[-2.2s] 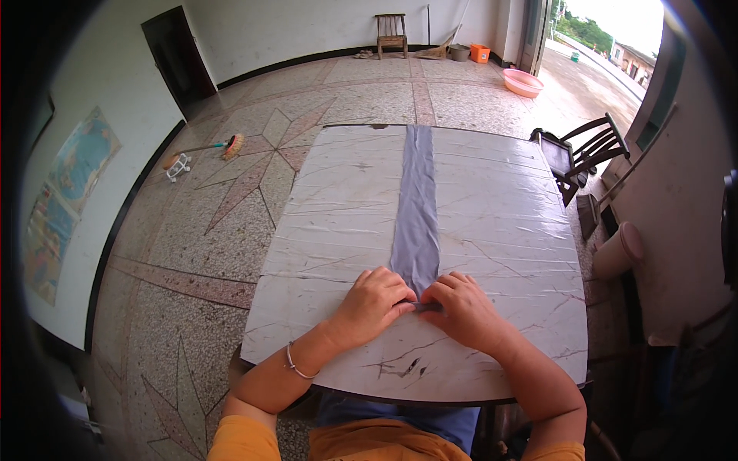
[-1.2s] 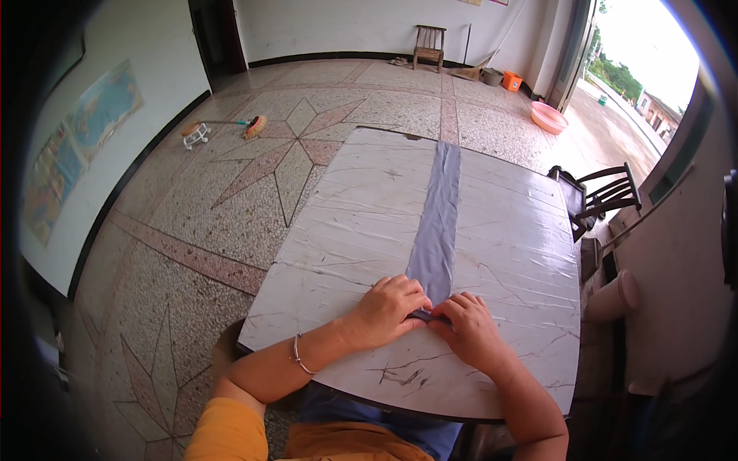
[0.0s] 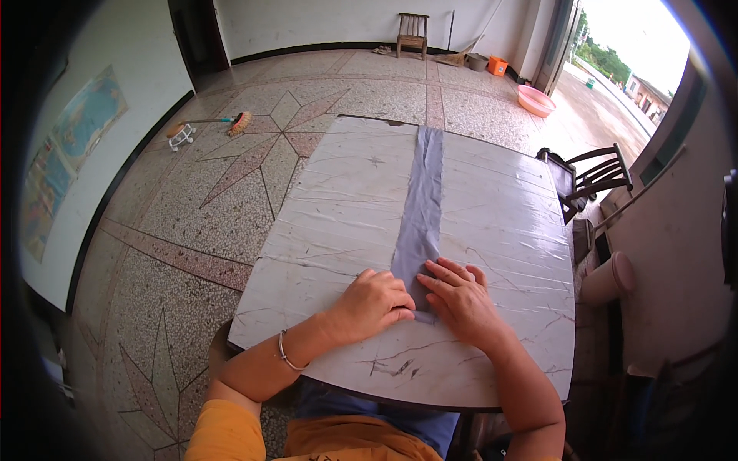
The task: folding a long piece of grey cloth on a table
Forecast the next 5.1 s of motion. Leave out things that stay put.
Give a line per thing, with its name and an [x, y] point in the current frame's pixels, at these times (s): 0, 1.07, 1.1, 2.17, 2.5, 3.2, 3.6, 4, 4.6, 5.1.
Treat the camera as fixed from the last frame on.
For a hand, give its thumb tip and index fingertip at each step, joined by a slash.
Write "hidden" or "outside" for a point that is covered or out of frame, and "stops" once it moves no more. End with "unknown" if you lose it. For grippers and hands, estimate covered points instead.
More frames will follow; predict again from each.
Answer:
right hand: [431, 298]/[423, 278] [430, 298]/[424, 280] [430, 298]/[423, 280] [434, 300]/[417, 285] [435, 300]/[417, 286] [438, 301]/[417, 286] [436, 299]/[424, 286] [419, 318]/[419, 310] [418, 320]/[419, 307] [420, 309]/[415, 292]

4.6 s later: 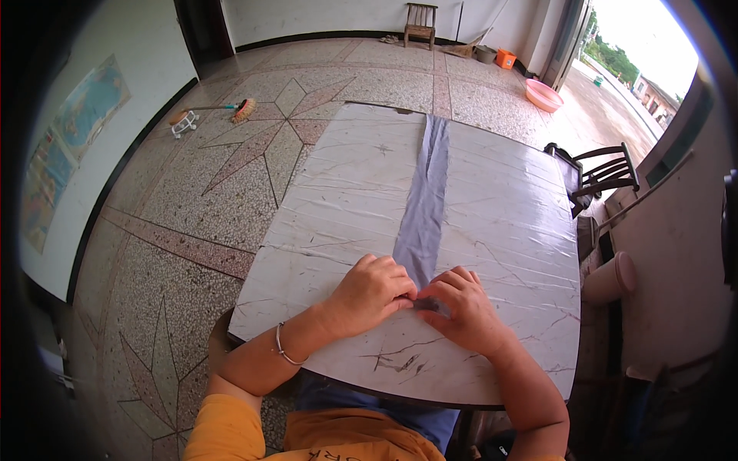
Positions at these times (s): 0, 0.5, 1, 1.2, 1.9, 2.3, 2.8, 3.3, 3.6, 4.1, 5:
left hand: [407, 308]/[410, 298] [409, 311]/[411, 299] [409, 302]/[409, 296] [409, 305]/[409, 297] [410, 303]/[409, 294] [411, 295]/[408, 289] [408, 298]/[410, 287] [407, 297]/[409, 285] [408, 298]/[411, 285] [409, 302]/[411, 293] [421, 288]/[420, 280]
right hand: [424, 314]/[426, 301] [427, 303]/[422, 286] [430, 291]/[419, 270] [430, 291]/[420, 271] [445, 290]/[422, 271] [444, 285]/[428, 271] [425, 302]/[424, 291] [422, 301]/[421, 288] [422, 301]/[422, 289] [436, 287]/[432, 260] [411, 199]/[427, 175]

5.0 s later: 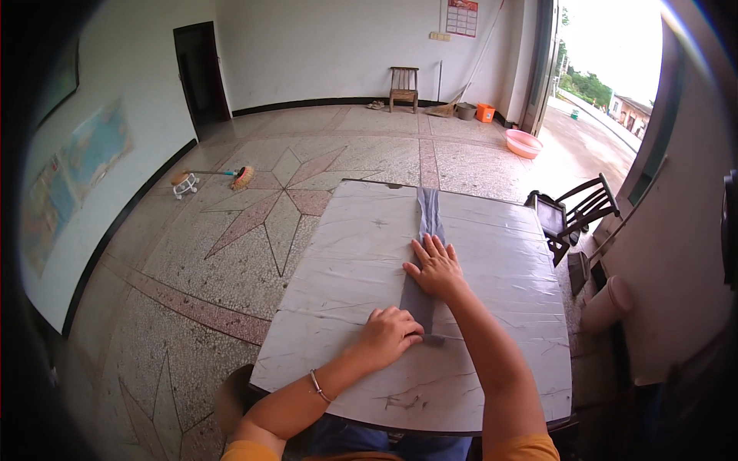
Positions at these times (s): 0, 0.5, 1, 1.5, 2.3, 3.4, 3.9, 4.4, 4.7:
long grey cloth strip: [423, 263] [435, 280] stops
left hand: [418, 340]/[417, 333] [428, 371]/[428, 364] [426, 370]/[425, 365] [420, 369]/[422, 360] [419, 360]/[420, 351] [416, 364]/[419, 358] [417, 358]/[419, 350] stops
right hand: [403, 264]/[416, 241] [429, 309]/[444, 278] unknown

